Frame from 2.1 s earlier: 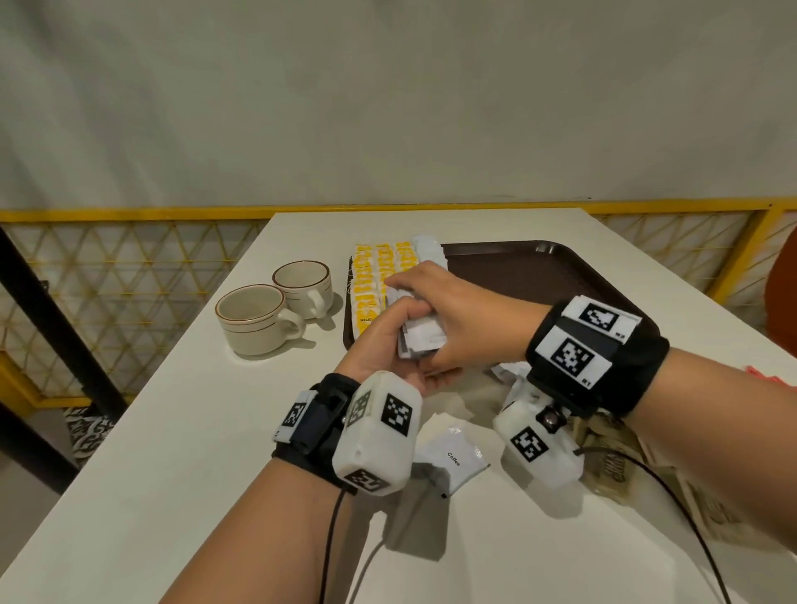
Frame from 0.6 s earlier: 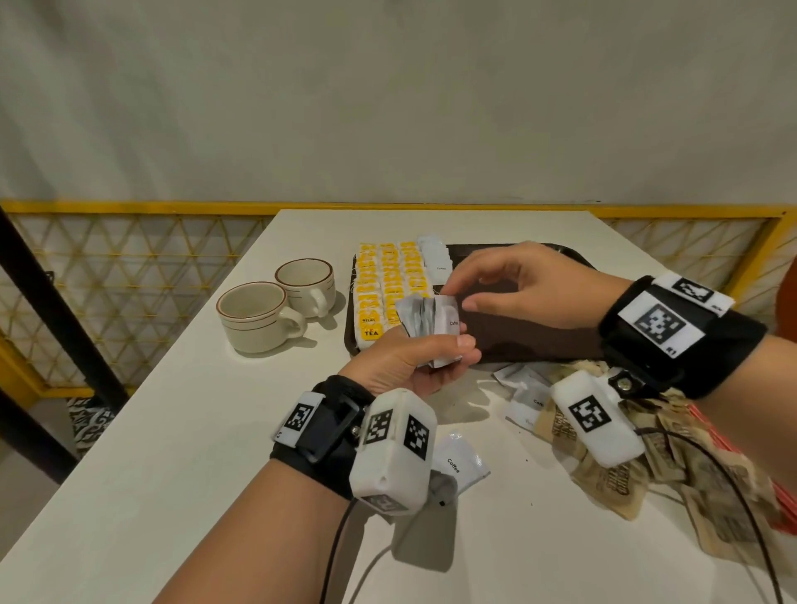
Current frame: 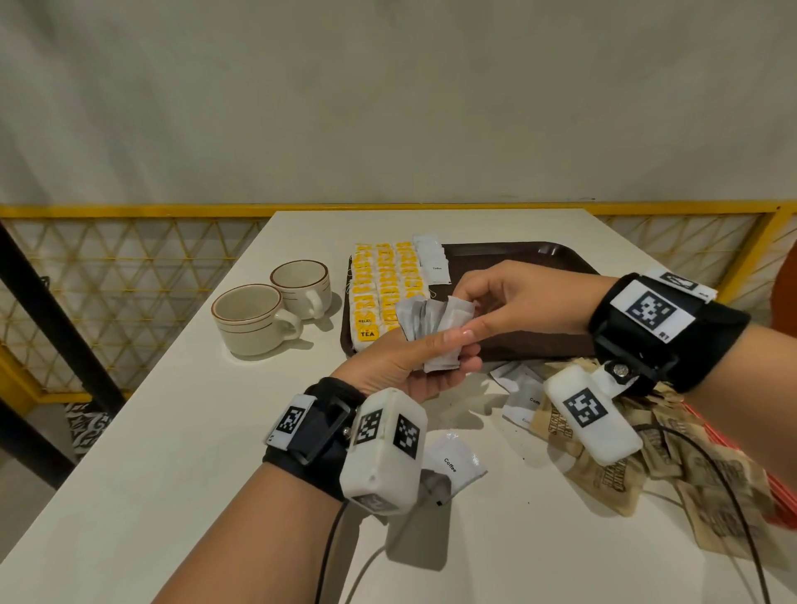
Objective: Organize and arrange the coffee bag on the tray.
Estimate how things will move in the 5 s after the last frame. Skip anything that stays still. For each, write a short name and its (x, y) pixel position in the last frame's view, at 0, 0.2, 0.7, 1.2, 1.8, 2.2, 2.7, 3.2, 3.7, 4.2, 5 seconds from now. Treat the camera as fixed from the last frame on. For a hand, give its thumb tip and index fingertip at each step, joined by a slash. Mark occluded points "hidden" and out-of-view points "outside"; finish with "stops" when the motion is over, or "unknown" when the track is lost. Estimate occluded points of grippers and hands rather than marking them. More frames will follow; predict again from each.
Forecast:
stack of white coffee packets: (427, 326) (409, 319) (383, 305) (385, 304) (385, 305) (386, 304) (384, 306) (386, 304) (385, 302) (386, 303) (351, 264)
white coffee packet: (456, 318) (459, 299) (461, 272) (439, 282) (437, 278) stops
left hand: (475, 334)/(480, 331) (447, 299)/(463, 316) (400, 278)/(412, 297) (404, 280)/(416, 300) (407, 281)/(416, 299) (407, 282)/(417, 300) (408, 282)/(418, 302) (408, 282)/(418, 301) (408, 282)/(418, 299) (408, 285)/(425, 299) (388, 245)/(397, 259)
right hand: (457, 339)/(445, 330) (467, 311)/(450, 302) (464, 276)/(470, 271) (438, 288)/(450, 279) (438, 289)/(452, 283) (440, 289)/(444, 260) (438, 291)/(442, 265) (443, 277)/(446, 268) (452, 267)/(448, 249) (428, 246)/(412, 229) (450, 244)/(444, 234)

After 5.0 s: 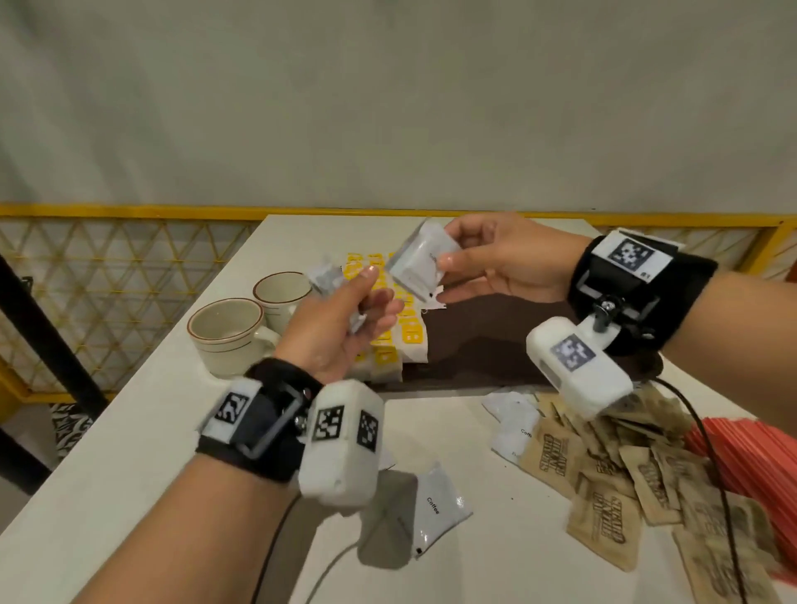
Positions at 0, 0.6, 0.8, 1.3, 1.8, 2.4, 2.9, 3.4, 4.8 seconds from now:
stack of white coffee packets: (334, 285) (424, 254) (426, 257) (419, 248) (404, 238) (432, 256) (432, 259) (427, 248) (422, 246)
white coffee packet: (422, 260) (449, 288) (443, 290) (443, 307) (439, 306) stops
left hand: (374, 265)/(384, 280) (428, 271)/(413, 271) (427, 271)/(415, 268) (420, 263)/(404, 266) (409, 256)/(392, 261) (425, 269)/(414, 264) (418, 280)/(409, 273) (423, 268)/(409, 263) (420, 270)/(407, 264)
right hand: (440, 266)/(434, 255) (458, 289)/(447, 283) (453, 291)/(438, 277) (453, 310)/(453, 281) (447, 315)/(449, 288) (441, 320)/(443, 293) (442, 319)/(445, 293) (447, 316)/(448, 292) (442, 312)/(447, 290)

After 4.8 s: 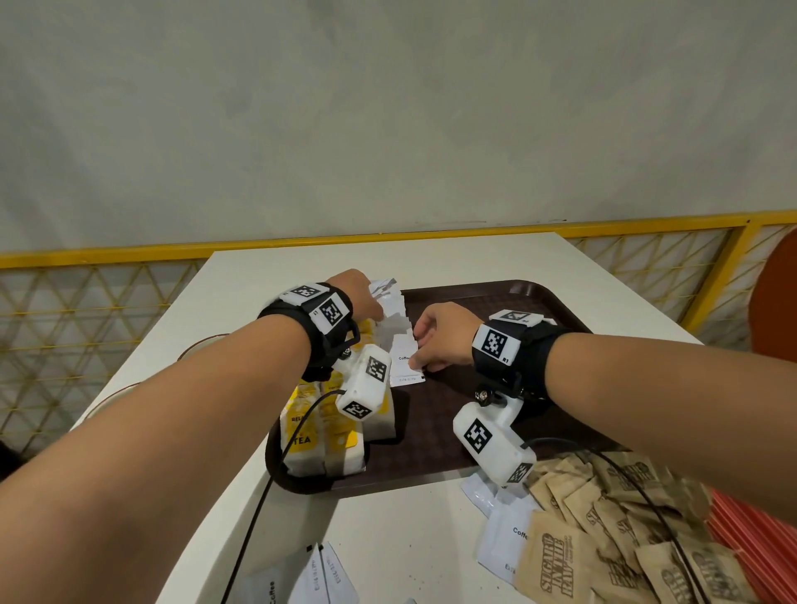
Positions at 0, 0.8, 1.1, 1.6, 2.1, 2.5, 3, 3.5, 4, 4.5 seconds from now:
stack of white coffee packets: (382, 288) (373, 282) (386, 278) (421, 344) (412, 364) (415, 380) (415, 387) (410, 385) stops
left hand: (383, 314)/(366, 311) (381, 306)/(375, 314) (408, 318)/(415, 299) (403, 324)/(408, 324) (402, 341)/(393, 341) (394, 331)/(389, 332) (399, 346)/(389, 343) (370, 303)/(377, 310) (360, 320)/(375, 327) (388, 329)/(386, 331)
right hand: (410, 366)/(414, 339) (409, 302)/(397, 270) (381, 289)/(380, 283) (415, 340)/(416, 325) (419, 368)/(423, 343) (428, 372)/(426, 359) (427, 379)/(426, 356) (425, 375)/(428, 349) (428, 389)/(415, 365) (425, 380)/(409, 368)

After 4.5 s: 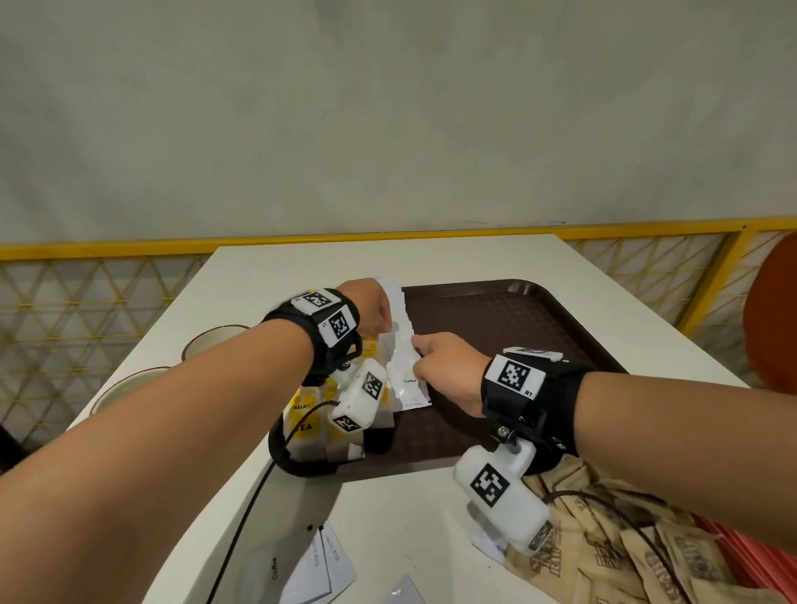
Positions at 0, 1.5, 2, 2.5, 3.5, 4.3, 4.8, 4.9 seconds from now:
left hand: (389, 324)/(386, 326) (388, 331)/(379, 325) (356, 296)/(371, 301) (360, 301)/(370, 306) (353, 304)/(367, 312) (353, 304)/(365, 310) (390, 364)/(395, 369) (406, 467)/(420, 465)
right hand: (424, 373)/(408, 362) (412, 398)/(406, 362) (412, 364)/(399, 335) (412, 354)/(395, 338) (399, 396)/(399, 349) (415, 380)/(420, 343) (453, 421)/(443, 410) (480, 484)/(460, 465)

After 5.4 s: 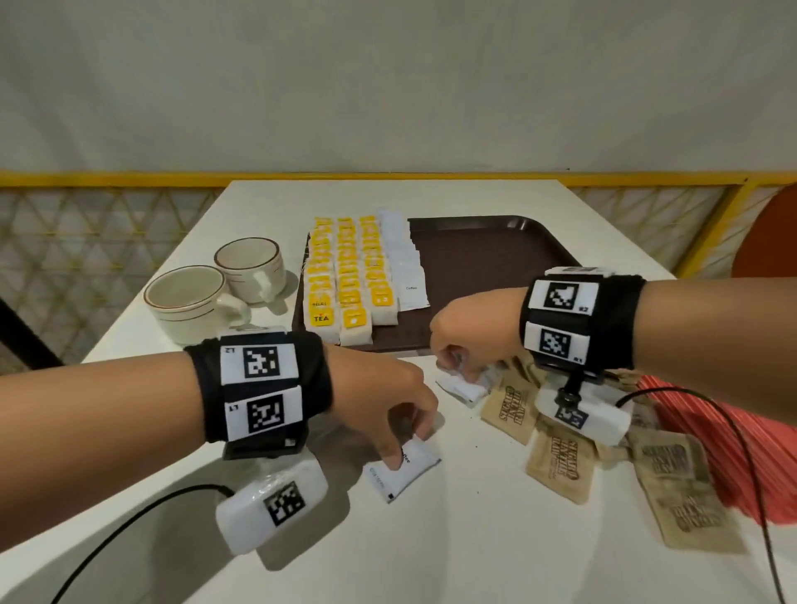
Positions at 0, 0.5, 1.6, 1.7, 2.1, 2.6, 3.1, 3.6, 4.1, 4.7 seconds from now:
white coffee packet: (402, 467) (323, 419) (323, 427) (323, 427) (341, 331) (402, 277) (404, 299) (387, 294) hidden hidden
small pile of white coffee packets: (317, 429) (317, 429) (304, 443) (304, 443) (316, 328) (384, 283) hidden hidden hidden hidden
white coffee packet: (464, 385) (456, 378) (456, 378) (375, 411) (386, 407) (471, 308) (466, 337) (484, 326) (470, 327) (468, 332)
white coffee packet: hidden hidden (401, 373) (393, 390) (388, 382) (480, 271) (465, 301) (479, 286) (467, 286) (462, 290)
left hand: (404, 464)/(422, 435) (337, 407)/(331, 403) (334, 420)/(321, 413) (333, 420)/(322, 414) (332, 329)/(317, 325) (391, 270)/(376, 281) (401, 301)/(404, 286) (371, 293)/(377, 281) (413, 304)/(422, 293) (372, 258)/(385, 280)
right hand: (464, 376)/(452, 367) (477, 364)/(494, 368) (387, 380)/(360, 339) (380, 416)/(359, 372) (380, 414)/(380, 387) (453, 289)/(448, 253) (427, 304)/(421, 298) (450, 282)/(451, 279) (445, 281)/(429, 273) (437, 294)/(433, 291)

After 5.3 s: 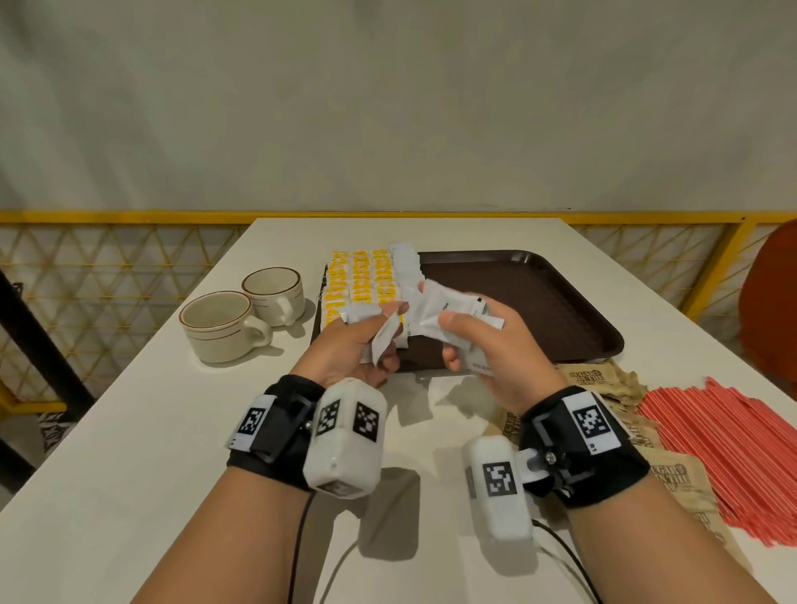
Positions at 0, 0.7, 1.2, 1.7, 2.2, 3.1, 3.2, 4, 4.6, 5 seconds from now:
white coffee packet: (473, 349) (471, 353) (469, 357) (481, 334) (468, 347) (457, 351) (461, 345) (456, 324) (451, 310) (412, 344)
white coffee packet: (457, 311) (430, 329) (431, 311) (430, 323) (397, 340) (375, 307) (380, 308) (396, 330) (383, 331) (396, 329)
left hand: (395, 312)/(409, 308) (387, 283)/(415, 310) (373, 289)/(398, 302) (417, 319)/(413, 295) (388, 297)/(396, 293) (401, 317)/(412, 307) (403, 311)/(407, 301) (402, 323)/(416, 308) (395, 305)/(409, 311) (419, 311)/(428, 318)
right hand: (437, 318)/(430, 298) (420, 332)/(418, 336) (432, 327)/(425, 312) (445, 309)/(444, 311) (439, 301)/(432, 315) (440, 309)/(430, 318) (451, 304)/(438, 309) (454, 320)/(451, 293) (457, 293)/(454, 302) (419, 348)/(438, 271)

